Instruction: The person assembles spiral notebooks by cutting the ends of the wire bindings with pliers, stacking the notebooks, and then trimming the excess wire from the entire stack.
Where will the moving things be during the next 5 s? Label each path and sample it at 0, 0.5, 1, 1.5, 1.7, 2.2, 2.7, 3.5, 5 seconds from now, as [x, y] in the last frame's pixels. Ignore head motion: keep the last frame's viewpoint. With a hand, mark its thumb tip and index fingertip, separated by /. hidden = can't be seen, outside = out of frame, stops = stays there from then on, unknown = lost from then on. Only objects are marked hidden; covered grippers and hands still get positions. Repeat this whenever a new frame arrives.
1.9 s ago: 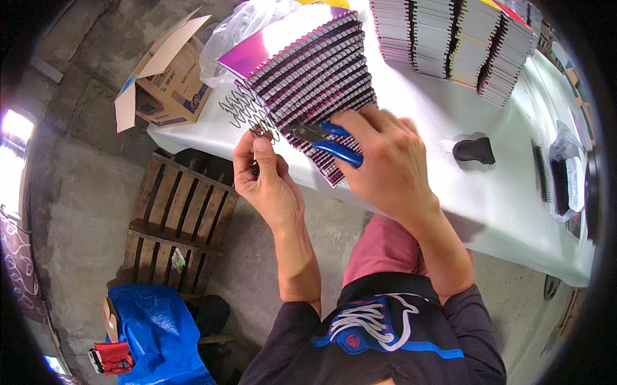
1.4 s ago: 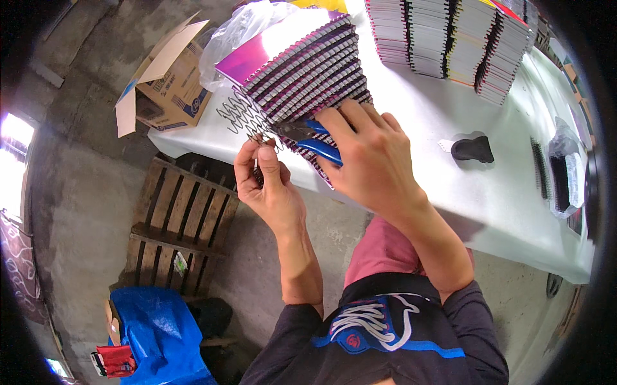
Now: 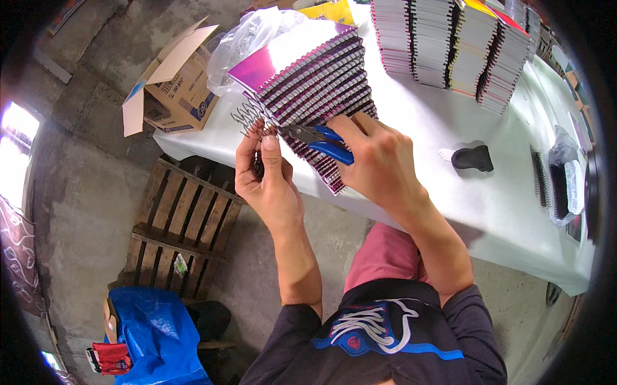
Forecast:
blue-handled cutting pliers: [319, 139] [313, 133] [324, 123] [307, 125] [307, 125] [314, 116] [304, 122] [423, 208] [312, 112]
bunch of black spiral wire offcuts: [258, 162] [259, 165] [262, 168] [255, 150] [256, 147] [246, 154] [248, 155] [212, 78] hidden
left hand: [265, 136]/[261, 123] [268, 139]/[261, 126] [235, 148]/[251, 132] [244, 135]/[254, 119] [244, 133]/[257, 121] [251, 129]/[248, 109] [248, 133]/[251, 116] [196, 74]/[205, 71] [277, 111]/[254, 95]
right hand: [336, 153]/[338, 132] [334, 148]/[328, 118] [333, 140]/[337, 108] [317, 144]/[324, 109] [319, 139]/[325, 109] [325, 133]/[330, 96] [323, 144]/[323, 113] [417, 214]/[427, 196] [331, 132]/[323, 89]

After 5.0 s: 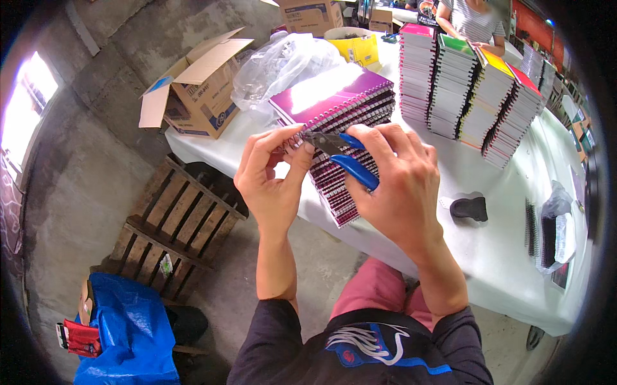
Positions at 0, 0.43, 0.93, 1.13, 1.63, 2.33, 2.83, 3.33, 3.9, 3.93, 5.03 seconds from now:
blue-handled cutting pliers: [341, 151] [346, 155] [412, 191] [401, 204] [342, 154] [334, 166] [331, 162] [333, 168] [325, 183] [326, 182] [333, 169]
small black spiral wire offcut: [295, 141] [276, 135] hidden hidden hidden hidden hidden hidden hidden hidden hidden
left hand: [310, 144]/[293, 124] [278, 142]/[263, 124] [247, 61]/[239, 61] [218, 94]/[241, 73] [281, 114]/[311, 103] [281, 117]/[311, 103] [269, 113]/[301, 98] [269, 114]/[301, 100] [267, 115]/[300, 100] [268, 115]/[301, 100] [262, 109]/[291, 94]
right hand: [354, 171]/[355, 133] [354, 177]/[353, 138] [406, 209]/[410, 172] [391, 220]/[395, 186] [342, 176]/[342, 140] [340, 182]/[335, 149] [328, 182]/[327, 151] [329, 187]/[331, 154] [330, 183]/[323, 177] [335, 179]/[324, 178] [337, 188]/[335, 163]

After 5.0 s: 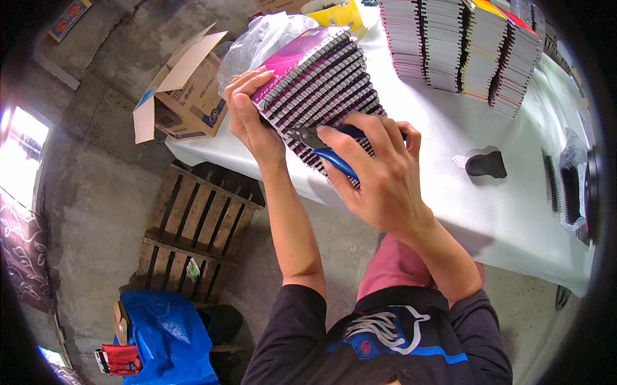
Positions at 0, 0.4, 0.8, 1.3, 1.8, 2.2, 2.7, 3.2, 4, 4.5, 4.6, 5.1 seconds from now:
blue-handled cutting pliers: [326, 145] [321, 145] [325, 163] [336, 159] [326, 163] [333, 164] [329, 174] [329, 167] [338, 175] [335, 188] [332, 190] [333, 177]
left hand: [234, 99]/[266, 75] [235, 102]/[269, 77] [246, 105]/[275, 77] [244, 100]/[271, 74] [247, 102]/[271, 74] [244, 99]/[269, 72] [240, 100]/[271, 75] [234, 99]/[269, 74] [241, 98]/[262, 69] [229, 99]/[264, 72] stops
right hand: [335, 166]/[326, 139] [330, 164]/[323, 136] [327, 170]/[326, 164] [336, 178]/[341, 146] [327, 183]/[326, 159] [335, 182]/[337, 153] [327, 187]/[327, 181] [333, 182]/[332, 162] [338, 190]/[337, 166] [332, 199]/[331, 185] [331, 198]/[327, 191] [334, 192]/[337, 171]

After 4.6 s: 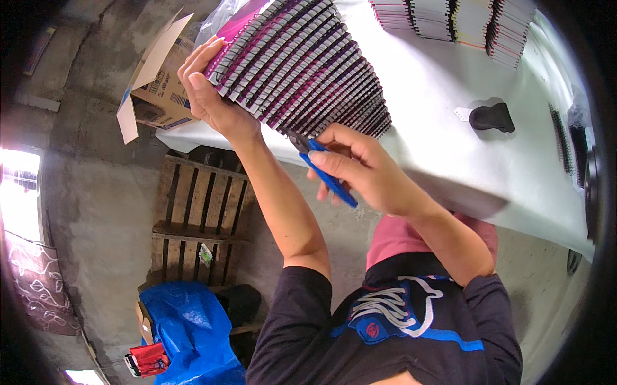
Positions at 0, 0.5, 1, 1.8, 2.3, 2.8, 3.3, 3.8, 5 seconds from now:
blue-handled cutting pliers: [316, 159] [316, 144] [327, 146] [329, 153] [322, 157] [333, 151] [332, 154] [337, 161] [338, 156]
left hand: [183, 81]/[218, 43] [180, 80]/[215, 44] [179, 80]/[214, 43] [175, 82]/[213, 43] [178, 82]/[213, 43] [176, 80]/[209, 43] [175, 81]/[208, 43] [174, 80]/[207, 42] [170, 80]/[201, 42]
right hand: [315, 169]/[311, 160] [320, 160]/[318, 137] [327, 162]/[328, 134] [328, 166]/[330, 141] [322, 174]/[322, 163] [332, 167]/[333, 142] [330, 165]/[330, 149] [333, 172]/[338, 150] [335, 170]/[337, 151]

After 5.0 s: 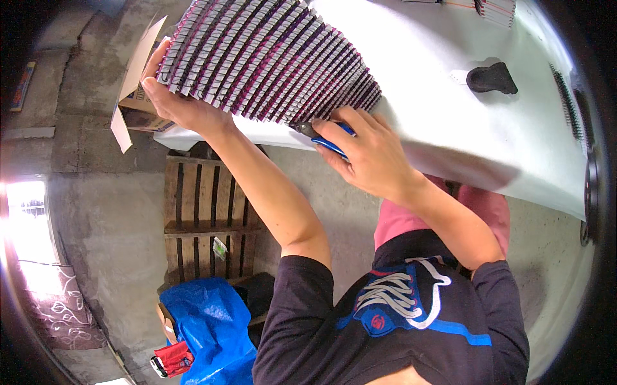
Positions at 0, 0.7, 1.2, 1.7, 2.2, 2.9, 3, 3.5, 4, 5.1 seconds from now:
blue-handled cutting pliers: [324, 135] [327, 134] [330, 148] [333, 136] [333, 142] [333, 136] [333, 135] [334, 143] [340, 140] [344, 142]
right hand: [323, 150]/[322, 129] [328, 148]/[325, 129] [321, 153]/[317, 148] [333, 148]/[330, 129] [327, 154]/[327, 137] [339, 150]/[332, 135] [340, 149]/[332, 136] [329, 155]/[330, 144] [340, 154]/[337, 134] [347, 155]/[344, 138]

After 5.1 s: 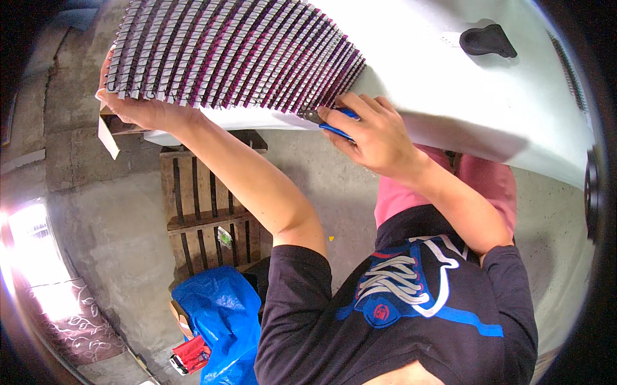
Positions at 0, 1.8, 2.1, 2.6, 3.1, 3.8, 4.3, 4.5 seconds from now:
blue-handled cutting pliers: [329, 119] [337, 127] [335, 129] [339, 123] [348, 125] stops
right hand: [333, 132]/[327, 115] [336, 139]/[330, 121] [334, 138]/[331, 122] [341, 136]/[338, 122] [351, 138]/[346, 119] [345, 133]/[346, 128] [356, 136]/[350, 120] [355, 137]/[349, 123]

